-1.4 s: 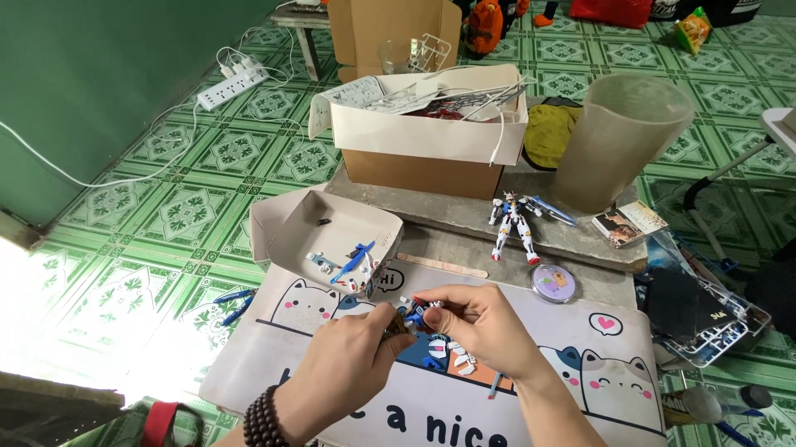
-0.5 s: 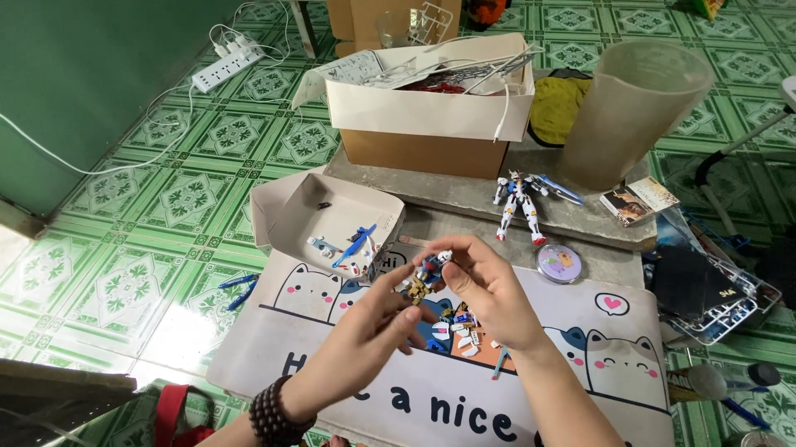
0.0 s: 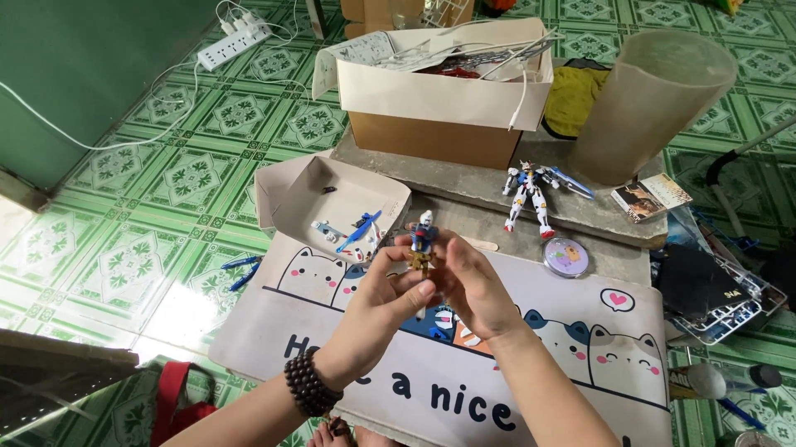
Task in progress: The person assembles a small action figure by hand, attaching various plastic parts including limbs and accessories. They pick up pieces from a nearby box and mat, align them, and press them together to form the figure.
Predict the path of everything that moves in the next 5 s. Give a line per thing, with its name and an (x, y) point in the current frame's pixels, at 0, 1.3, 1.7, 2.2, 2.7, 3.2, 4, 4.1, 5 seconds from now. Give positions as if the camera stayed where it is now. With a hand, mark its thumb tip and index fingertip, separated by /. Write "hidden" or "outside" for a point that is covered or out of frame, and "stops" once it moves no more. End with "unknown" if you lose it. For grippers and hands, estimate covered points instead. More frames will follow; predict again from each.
partly assembled robot figure with blue chest and gold waist: (423, 251) (537, 283) (563, 308) (554, 304) (542, 274) (517, 277) stops
white and gold robot leg piece: hidden hidden (223, 404) (339, 371) (485, 287) (496, 282) (491, 286) (493, 289) (490, 293)
left hand: (425, 290)/(422, 253) (250, 443)/outside (237, 413)/(217, 392) (355, 402)/(349, 358) (476, 275)/(484, 295) (492, 281)/(502, 276) (482, 287)/(500, 278) (487, 289)/(507, 279) (481, 284)/(499, 276)
right hand: (456, 246)/(409, 239) (546, 284)/(534, 268) (575, 314)/(576, 284) (569, 304)/(564, 274) (555, 275)/(541, 260) (531, 279)/(523, 266) (524, 279)/(528, 279) stops

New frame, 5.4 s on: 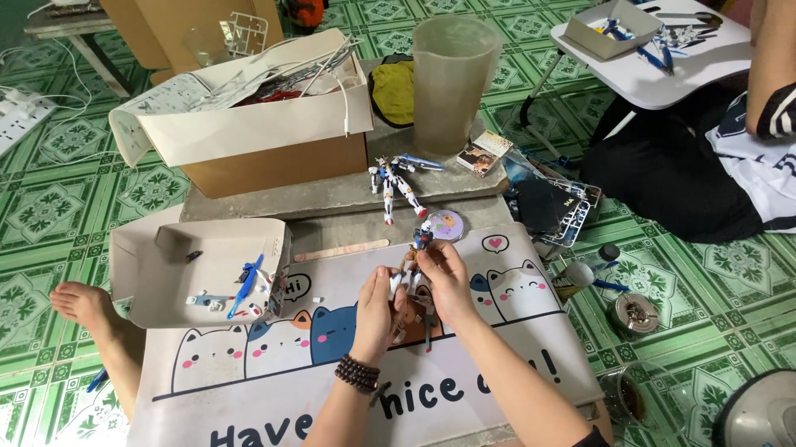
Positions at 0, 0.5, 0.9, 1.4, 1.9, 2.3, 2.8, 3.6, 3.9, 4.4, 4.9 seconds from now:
partly assembled robot figure with blue chest and gold waist: (417, 253) (412, 256) (408, 258) (402, 260) (402, 263) (403, 264) (404, 267) (392, 259) (393, 256) (395, 261) (401, 261)
left hand: (374, 266)/(399, 276) (392, 267)/(401, 284) (391, 267)/(406, 286) (388, 268)/(400, 268) (389, 273)/(402, 283) (390, 272)/(404, 284) (389, 273)/(401, 289) (377, 268)/(393, 269) (386, 270)/(391, 264) (389, 267)/(394, 262) (395, 272)/(393, 261)
right hand: (414, 248)/(418, 248) (408, 253)/(412, 249) (405, 259)/(409, 252) (403, 257)/(406, 256) (405, 260)/(402, 260) (405, 262)/(402, 263) (405, 264)/(403, 266) (404, 266)/(402, 260) (400, 266)/(400, 260) (399, 270)/(401, 262) (406, 266)/(398, 263)

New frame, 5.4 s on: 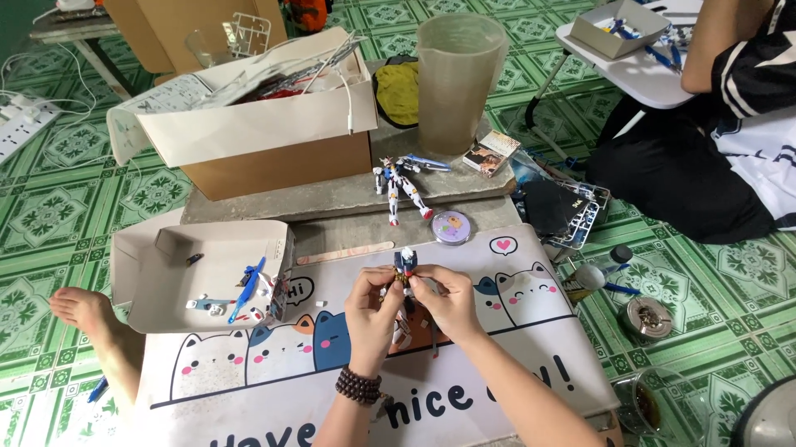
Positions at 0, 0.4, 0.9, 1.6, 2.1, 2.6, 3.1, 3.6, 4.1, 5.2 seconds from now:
partly assembled robot figure with blue chest and gold waist: (404, 274) (400, 272) (384, 260) (388, 264) (390, 264) (388, 268) (389, 265) (391, 261) (392, 266) (389, 269)
left hand: (400, 287)/(397, 280) (395, 287)/(393, 283) (377, 279)/(378, 269) (378, 276)/(380, 263) (391, 279)/(389, 264) (382, 283)/(386, 268) (386, 290)/(381, 264) (386, 294)/(383, 265) (389, 293)/(384, 270) (394, 303)/(381, 273)
right hand: (414, 284)/(407, 275) (410, 284)/(405, 277) (395, 291)/(392, 261) (392, 287)/(398, 263) (401, 284)/(400, 261) (394, 295)/(397, 267) (402, 285)/(398, 265) (405, 287)/(403, 271) (410, 288)/(407, 270) (404, 293)/(403, 273)

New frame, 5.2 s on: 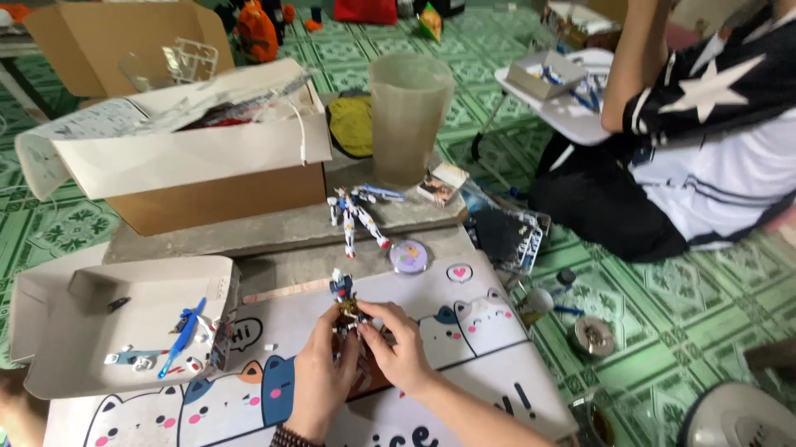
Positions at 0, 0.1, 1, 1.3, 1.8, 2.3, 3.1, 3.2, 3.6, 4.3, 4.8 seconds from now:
partly assembled robot figure with blue chest and gold waist: (346, 303) (345, 304) (345, 308) (346, 307) (346, 313) (355, 318) (359, 319) stops
left hand: (352, 339)/(338, 307) (353, 340)/(339, 306) (350, 339)/(339, 314) (352, 339)/(341, 311) (343, 327)/(342, 319) (349, 332)/(347, 322) stops
right hand: (362, 328)/(360, 306) (360, 328)/(358, 305) (360, 333)/(357, 310) (362, 332)/(359, 308) (362, 338)/(360, 316) (369, 330)/(365, 318) stops

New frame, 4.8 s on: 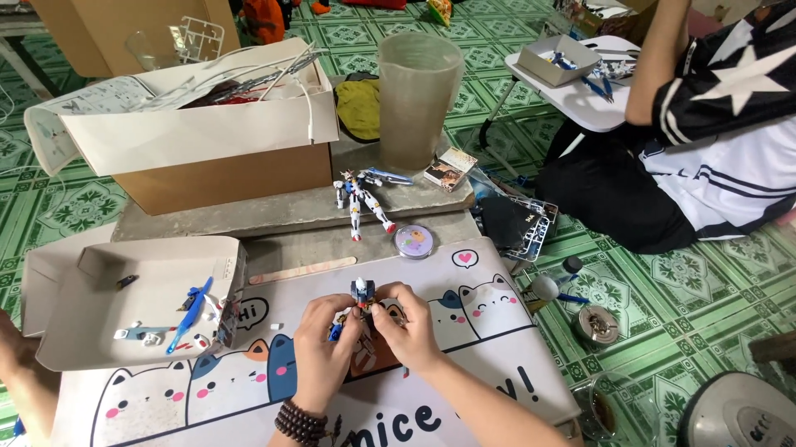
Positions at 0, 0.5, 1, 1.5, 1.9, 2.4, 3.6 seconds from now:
partly assembled robot figure with blue chest and gold waist: (363, 302) (363, 302) (367, 299) (367, 298) (365, 295) (367, 294) (351, 325)
left hand: (357, 318)/(354, 304) (356, 319)/(355, 306) (361, 316)/(356, 304) (362, 315)/(358, 303) (358, 310)/(355, 297) (358, 314)/(352, 300) (325, 299)/(338, 292)
right hand: (375, 310)/(373, 299) (375, 311)/(373, 301) (380, 307)/(379, 291) (381, 307)/(378, 292) (375, 303)/(373, 289) (375, 307)/(372, 293) (367, 327)/(361, 320)

